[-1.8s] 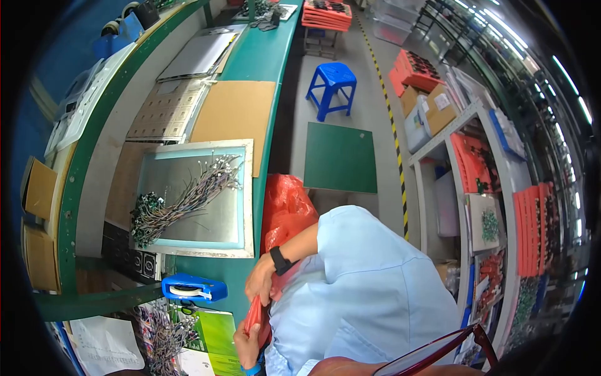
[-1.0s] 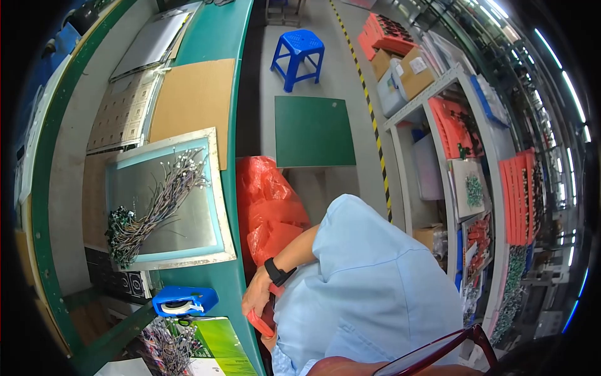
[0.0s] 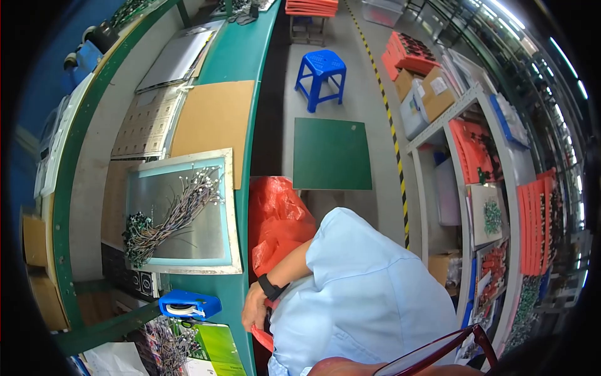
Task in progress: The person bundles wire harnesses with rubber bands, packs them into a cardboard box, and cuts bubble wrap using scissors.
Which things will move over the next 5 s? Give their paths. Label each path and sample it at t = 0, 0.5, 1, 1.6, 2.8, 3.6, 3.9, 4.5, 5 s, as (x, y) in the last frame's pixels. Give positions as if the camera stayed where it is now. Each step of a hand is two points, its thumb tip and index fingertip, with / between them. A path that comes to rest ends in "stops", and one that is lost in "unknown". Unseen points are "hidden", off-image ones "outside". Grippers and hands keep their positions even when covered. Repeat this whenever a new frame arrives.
black-handled scissors: (189, 324) (189, 324) (189, 324) (189, 324) (189, 324) (189, 324) (189, 324) (177, 323) (211, 343)
long red bubble wrap strip: (263, 337) (253, 338) (254, 343) (255, 338) (243, 326) (239, 340) (237, 337) (235, 329) (248, 335)
left hand: (259, 324)/(258, 320) (260, 340)/(263, 338) (262, 353)/(267, 353) (258, 348)/(264, 349) (237, 347)/(247, 346) (246, 348)/(247, 346) (234, 349)/(245, 349) (236, 347)/(246, 347) (247, 353)/(256, 351)

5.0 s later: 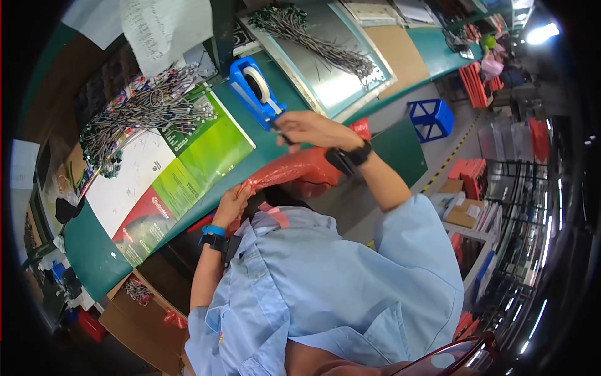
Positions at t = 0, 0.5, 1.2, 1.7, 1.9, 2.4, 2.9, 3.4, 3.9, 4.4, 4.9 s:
black-handled scissors: (281, 133) (317, 202) (362, 172) (326, 181) (290, 169) (304, 62) (188, 71) (206, 112) (213, 194) (203, 191) (184, 189)
long red bubble wrap strip: (275, 173) (305, 153) (330, 152) (280, 179) (282, 186) (239, 166) (174, 179) (169, 128) (170, 140) (172, 139) (181, 211)
left hand: (249, 187)/(252, 195) (294, 155)/(294, 165) (335, 156)/(331, 159) (286, 192)/(286, 160) (286, 199)/(289, 167) (229, 240)/(229, 240) (175, 261)/(185, 259) (174, 198)/(182, 202) (180, 198)/(189, 201) (179, 197)/(187, 200) (166, 203)/(176, 187)
right hand: (285, 136)/(279, 133) (320, 219)/(315, 214) (352, 180)/(349, 185) (316, 192)/(324, 174) (291, 184)/(296, 164) (269, 97)/(282, 77) (184, 87)/(191, 75) (202, 117)/(200, 112) (215, 204)/(226, 195) (210, 200)/(220, 187) (185, 216)/(179, 193)

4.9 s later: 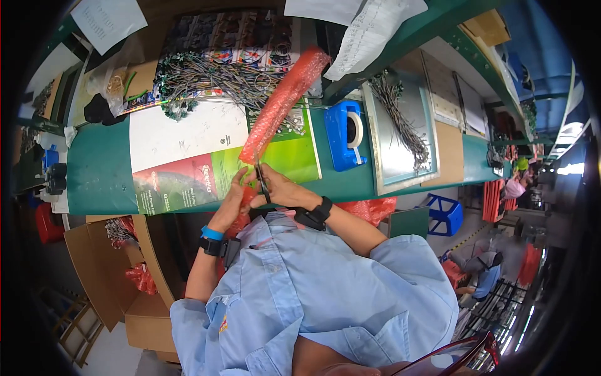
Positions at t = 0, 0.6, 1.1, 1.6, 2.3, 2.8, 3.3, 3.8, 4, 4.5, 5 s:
black-handled scissors: (262, 180) (307, 61) (286, 42) (300, 43) (306, 156) (274, 192) (266, 179) (245, 180) (252, 152) (330, 37) (320, 104)
long red bubble wrap strip: (246, 197) (266, 144) (251, 134) (243, 146) (270, 118) (268, 128) (234, 201) (243, 210) (250, 183) (260, 123) (262, 124)
left hand: (238, 182)/(245, 172) (250, 217)/(250, 216) (235, 215)/(240, 218) (198, 240)/(209, 244) (231, 173)/(234, 181) (239, 172)/(242, 178) (245, 173)/(246, 179) (243, 185)/(241, 165) (258, 210)/(254, 185) (217, 206)/(224, 206) (226, 180)/(230, 186)
right hand: (252, 205)/(253, 181) (298, 75)/(304, 67) (278, 56)/(284, 49) (290, 55)/(296, 48) (301, 158)/(300, 157) (271, 203)/(282, 200) (269, 189)/(278, 193) (244, 197)/(247, 181) (257, 162)/(256, 156) (324, 40)/(334, 34) (316, 112)/(306, 115)

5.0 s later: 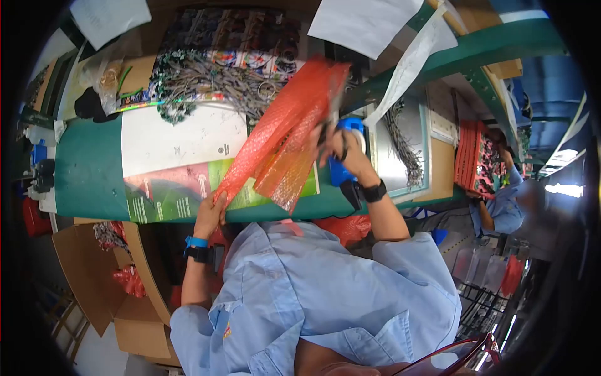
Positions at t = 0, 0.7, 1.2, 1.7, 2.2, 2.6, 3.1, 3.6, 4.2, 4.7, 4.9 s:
black-handled scissors: (332, 127) (262, 204) (259, 199) (258, 201) (259, 204) (260, 202) (262, 203) (271, 195) (340, 77) (333, 55) (347, 64)
long red bubble wrap strip: (264, 136) (261, 148) (270, 136) (264, 138) (264, 140) (264, 140) (264, 142) (232, 201) (280, 155) (277, 127) (276, 129)
left hand: (225, 194)/(228, 199) (230, 202)/(232, 198) (235, 188)/(237, 195) (236, 189)/(237, 196) (238, 192)/(238, 200) (238, 191)/(241, 198) (242, 192)/(243, 200) (245, 205)/(243, 189) (257, 228)/(258, 228) (240, 179)/(240, 187) (242, 176)/(242, 183)
right hand: (327, 135)/(315, 136) (260, 214)/(268, 211) (259, 212)/(268, 208) (260, 213)/(264, 209) (264, 219)/(268, 214) (261, 217)/(267, 211) (264, 216)/(271, 212) (272, 216)/(269, 214) (319, 87)/(324, 77) (329, 53)/(338, 48) (337, 70)/(344, 65)

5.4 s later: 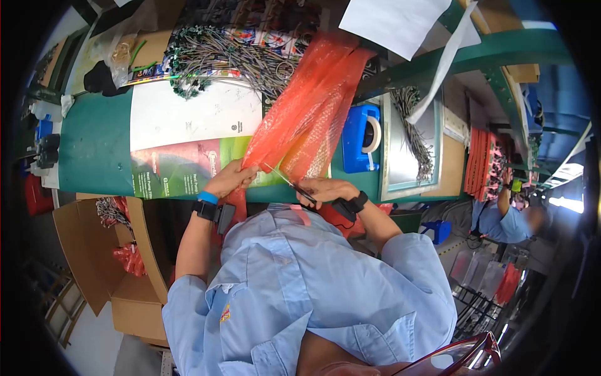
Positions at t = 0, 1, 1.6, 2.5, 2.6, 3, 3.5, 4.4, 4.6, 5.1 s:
black-handled scissors: (299, 190) (286, 174) (310, 100) (353, 95) (329, 137) (295, 191) (279, 186) (272, 187) (354, 63) (335, 117)
long red bubble wrap strip: (286, 118) (243, 180) (275, 158) (285, 103) (285, 107) (283, 117) (283, 117) (263, 206) (295, 142) (292, 107)
left hand: (259, 166)/(256, 174) (262, 182)/(260, 173) (274, 201)/(274, 181) (251, 160)/(254, 166) (250, 162)/(253, 167) (249, 171)/(252, 173) (252, 178)/(256, 179) (273, 227)/(270, 210) (270, 218)/(271, 215) (253, 157)/(259, 163)
right hand: (304, 202)/(302, 199) (289, 194)/(289, 189) (293, 120)/(303, 108) (344, 100)/(342, 95) (329, 144)/(325, 142) (299, 201)/(302, 202) (282, 197)/(289, 196) (279, 193)/(273, 178) (341, 72)/(348, 64) (352, 34)/(355, 29)

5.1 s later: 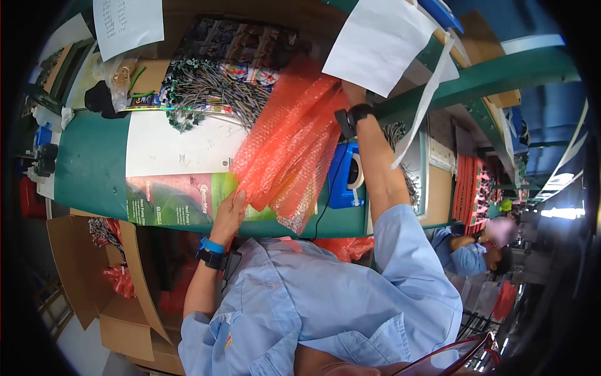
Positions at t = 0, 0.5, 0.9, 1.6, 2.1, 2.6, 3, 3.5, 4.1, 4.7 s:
black-handled scissors: (320, 157) (304, 202) (274, 217) (275, 219) (326, 128) (336, 79) (346, 141) (275, 227) (260, 219) (300, 161)
long red bubble wrap strip: (280, 146) (284, 146) (279, 154) (220, 216) (274, 188) (280, 156) (280, 154) (274, 164) (228, 220) (266, 209)
left hand: (243, 194)/(248, 199) (243, 192)/(244, 195) (242, 198)/(246, 201) (233, 224)/(228, 207) (259, 239)/(261, 221) (243, 212)/(246, 219) (238, 205)/(239, 212) (235, 212)/(237, 213) (231, 216)/(234, 218) (264, 250)/(265, 233)
right hand: (339, 72)/(343, 66) (306, 209)/(304, 211) (276, 228)/(280, 226) (273, 240)/(267, 227) (304, 141)/(315, 132) (333, 76)/(340, 81) (334, 149)/(330, 142) (275, 239)/(282, 237) (265, 231)/(269, 235) (278, 185)/(290, 168)

